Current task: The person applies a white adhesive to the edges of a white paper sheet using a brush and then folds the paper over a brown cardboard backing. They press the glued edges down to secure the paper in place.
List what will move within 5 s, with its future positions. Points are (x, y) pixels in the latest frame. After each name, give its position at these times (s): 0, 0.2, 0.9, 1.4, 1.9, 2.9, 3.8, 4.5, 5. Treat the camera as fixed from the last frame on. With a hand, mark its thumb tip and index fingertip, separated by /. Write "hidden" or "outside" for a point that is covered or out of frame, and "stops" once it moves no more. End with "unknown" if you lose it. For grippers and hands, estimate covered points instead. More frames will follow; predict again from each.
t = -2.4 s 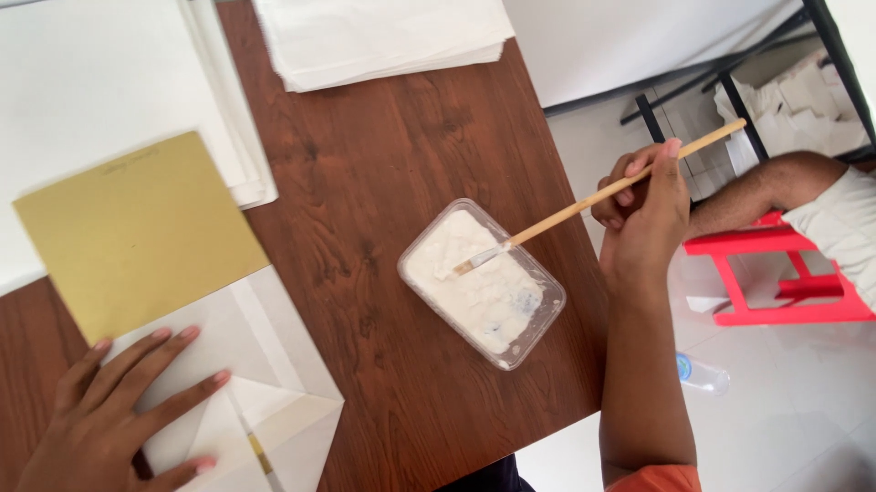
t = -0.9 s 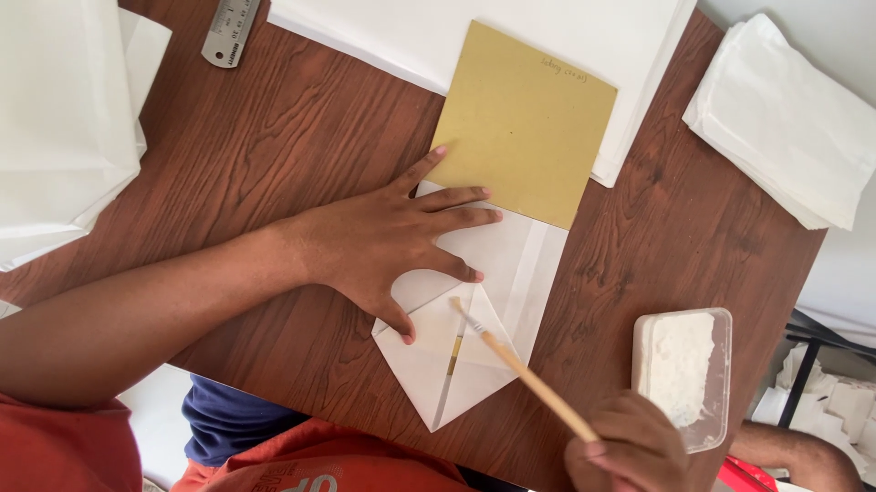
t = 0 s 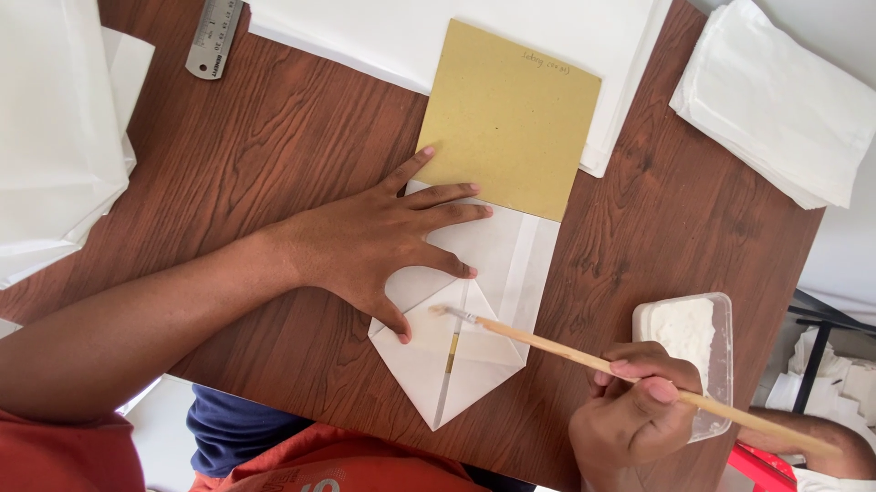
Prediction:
wooden-handled glue brush: (632, 379) (630, 390) (647, 381) (656, 395) (632, 408) (636, 415) (667, 427) (669, 419) (696, 373)
right hand: (667, 387)/(622, 372) (684, 417)/(647, 392) (684, 384)/(638, 371) (693, 401)/(641, 388) (712, 477)/(665, 436) (715, 478)/(675, 439) (735, 476)/(684, 434) (715, 447)/(664, 412) (753, 383)/(686, 368)

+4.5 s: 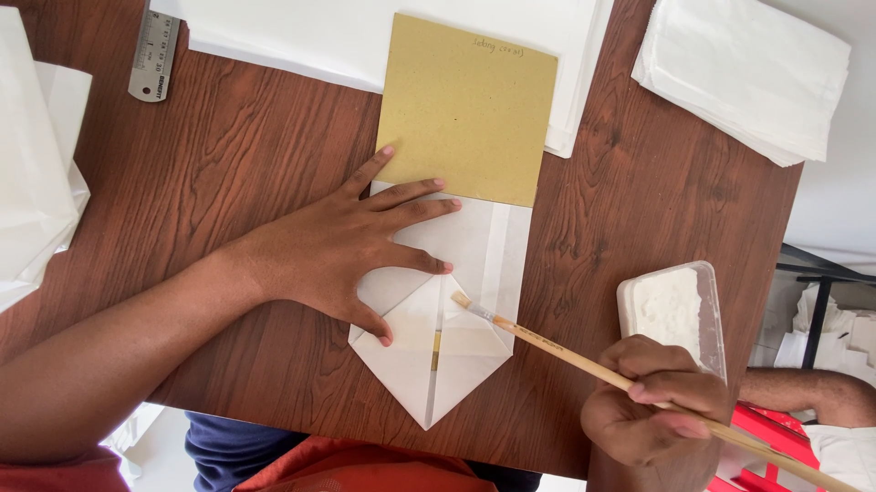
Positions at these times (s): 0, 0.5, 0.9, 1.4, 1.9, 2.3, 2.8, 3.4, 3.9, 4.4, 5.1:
wooden-handled glue brush: (652, 396) (672, 348) (669, 340) (654, 328) (631, 334) (652, 392) (758, 408) outside outside outside outside
left hand: (388, 348)/(447, 272) (389, 349)/(447, 271) (390, 347)/(448, 272) (390, 347)/(448, 272) (389, 347)/(449, 266) (389, 348)/(449, 266) (393, 344)/(450, 265) (356, 280)/(406, 237) (358, 317)/(435, 246) (381, 323)/(452, 272) (378, 320)/(448, 270)
right hand: (696, 421)/(647, 389) (725, 352)/(663, 343) (709, 332)/(664, 339) (713, 329)/(658, 325) (678, 333)/(637, 334) (687, 423)/(653, 384) outside/(839, 457) outside/(853, 418) outside outside/(870, 408) outside

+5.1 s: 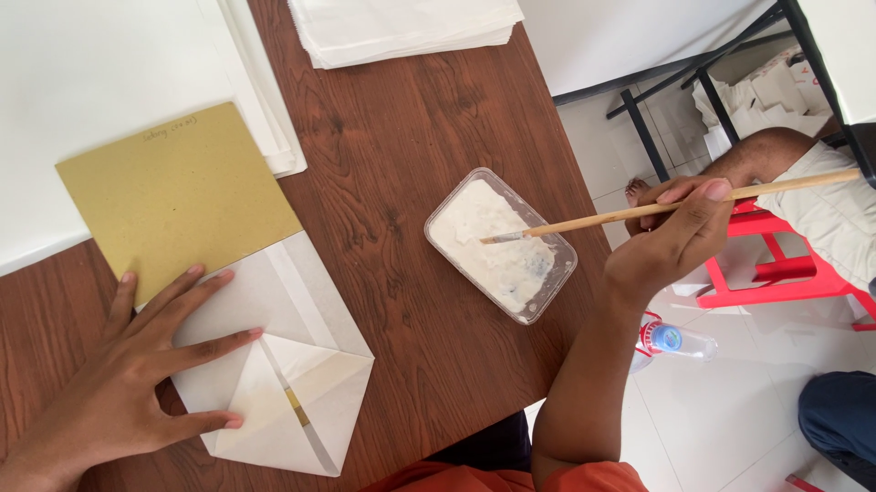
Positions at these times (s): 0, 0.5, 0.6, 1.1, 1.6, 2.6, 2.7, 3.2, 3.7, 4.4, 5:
wooden-handled glue brush: (671, 206) (521, 237) (477, 251) (467, 299) (472, 307) (457, 310) (460, 309) (470, 299) (465, 288) (427, 226) (357, 302)
left hand: (237, 419)/(257, 338) (250, 423)/(260, 340) (251, 425)/(260, 337) (254, 426)/(261, 336) (257, 424)/(258, 323) stops
right hand: (724, 188)/(667, 206) (598, 186)/(579, 216) (500, 226)/(487, 242) (476, 308)/(451, 302) (476, 316)/(452, 310) (455, 321)/(432, 320) (461, 319)/(439, 322) (485, 302)/(463, 298) (471, 288)/(452, 289) (416, 208)/(408, 231) (315, 368)/(341, 340)

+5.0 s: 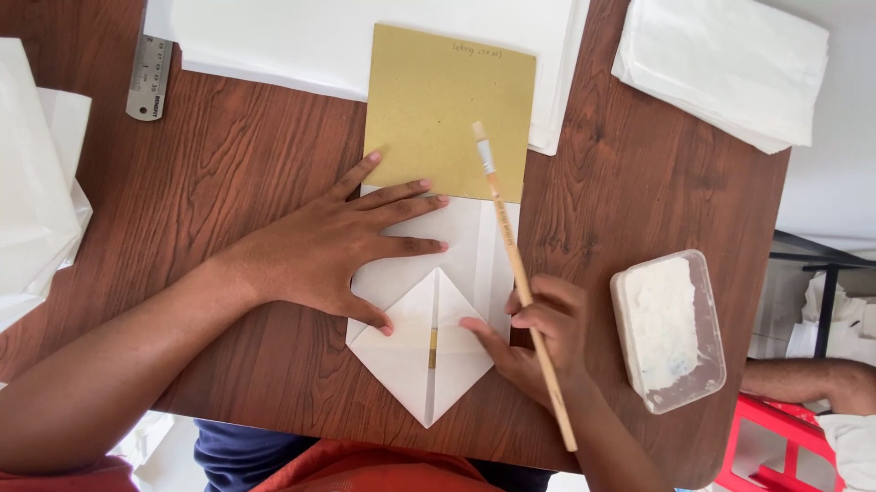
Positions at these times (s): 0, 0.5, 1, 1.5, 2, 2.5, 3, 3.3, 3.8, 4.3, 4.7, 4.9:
wooden-handled glue brush: (524, 290) (521, 276) (859, 399) (743, 332) (703, 317) stops
left hand: (394, 335)/(446, 249) (392, 335)/(446, 248) (396, 335)/(449, 257) (388, 312)/(412, 268) (390, 318)/(387, 297) (400, 329)/(386, 315) (396, 314)/(387, 316) (397, 317)/(400, 315) (396, 315)/(387, 320) (437, 315)/(434, 308) (443, 298)/(430, 295) (452, 307)/(449, 292)
right hand: (467, 322)/(520, 319) (444, 301)/(512, 324) outside/(863, 421) (771, 318)/(746, 322) (754, 309)/(750, 331) (487, 337)/(498, 317) (468, 317)/(477, 310) (465, 317)/(475, 316) (464, 322)/(468, 310) (467, 316)/(470, 312) stops

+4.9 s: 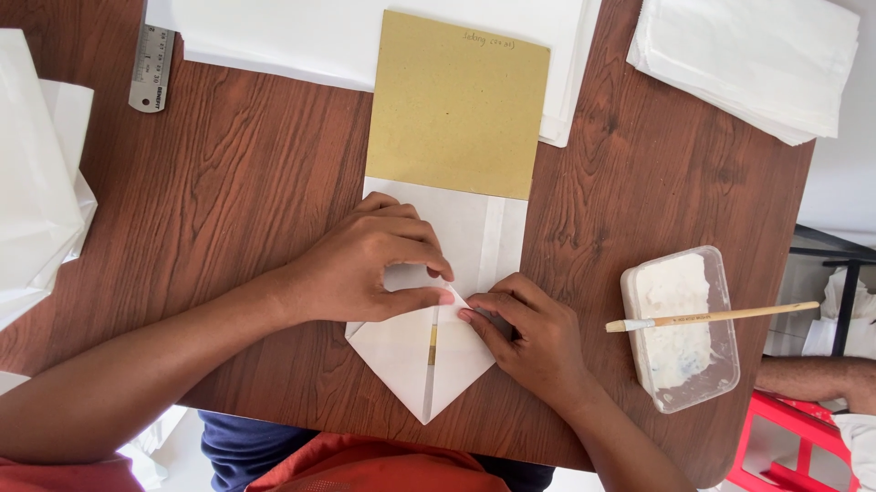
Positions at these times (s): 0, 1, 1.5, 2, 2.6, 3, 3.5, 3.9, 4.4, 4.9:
left hand: (452, 304)/(449, 288) (404, 297)/(405, 299) (389, 304)/(389, 305) (381, 311)/(388, 311) (387, 312)/(383, 318) (387, 311)/(383, 317) (381, 313)/(373, 316) (393, 325)/(382, 311) (400, 312)/(389, 311) (403, 310)/(393, 306)
right hand: (465, 310)/(472, 303) (471, 308)/(474, 308) (475, 306)/(470, 306) (478, 312)/(476, 315) (442, 337)/(442, 323) (435, 344)/(450, 353) (428, 369)/(442, 360) (433, 352)/(434, 350) (440, 342)/(450, 341) (462, 317)/(466, 307)

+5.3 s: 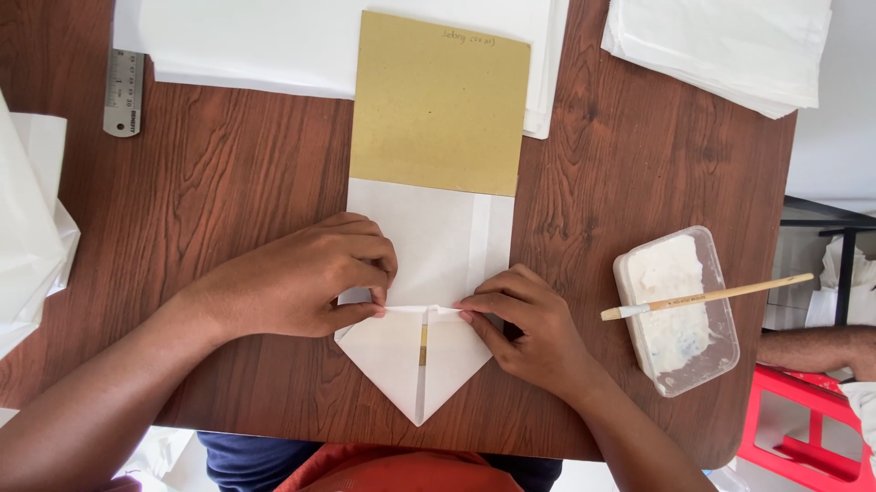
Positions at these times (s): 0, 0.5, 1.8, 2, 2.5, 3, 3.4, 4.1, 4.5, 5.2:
left hand: (387, 316)/(373, 311) (380, 314)/(372, 316) (372, 305)/(365, 312) (372, 312)/(364, 315) (409, 343)/(388, 301) (410, 343)/(418, 312) (410, 342)/(418, 311) (394, 322)/(411, 223) (396, 325)/(410, 209) (390, 256)/(387, 207)
right hand: (461, 312)/(458, 304) (439, 320)/(440, 298) (427, 340)/(432, 354) (429, 363)/(426, 355) (436, 317)/(450, 284) (465, 312)/(440, 319) (465, 342)/(432, 344) (464, 325)/(462, 319) (434, 381)/(436, 359) (463, 348)/(467, 345)

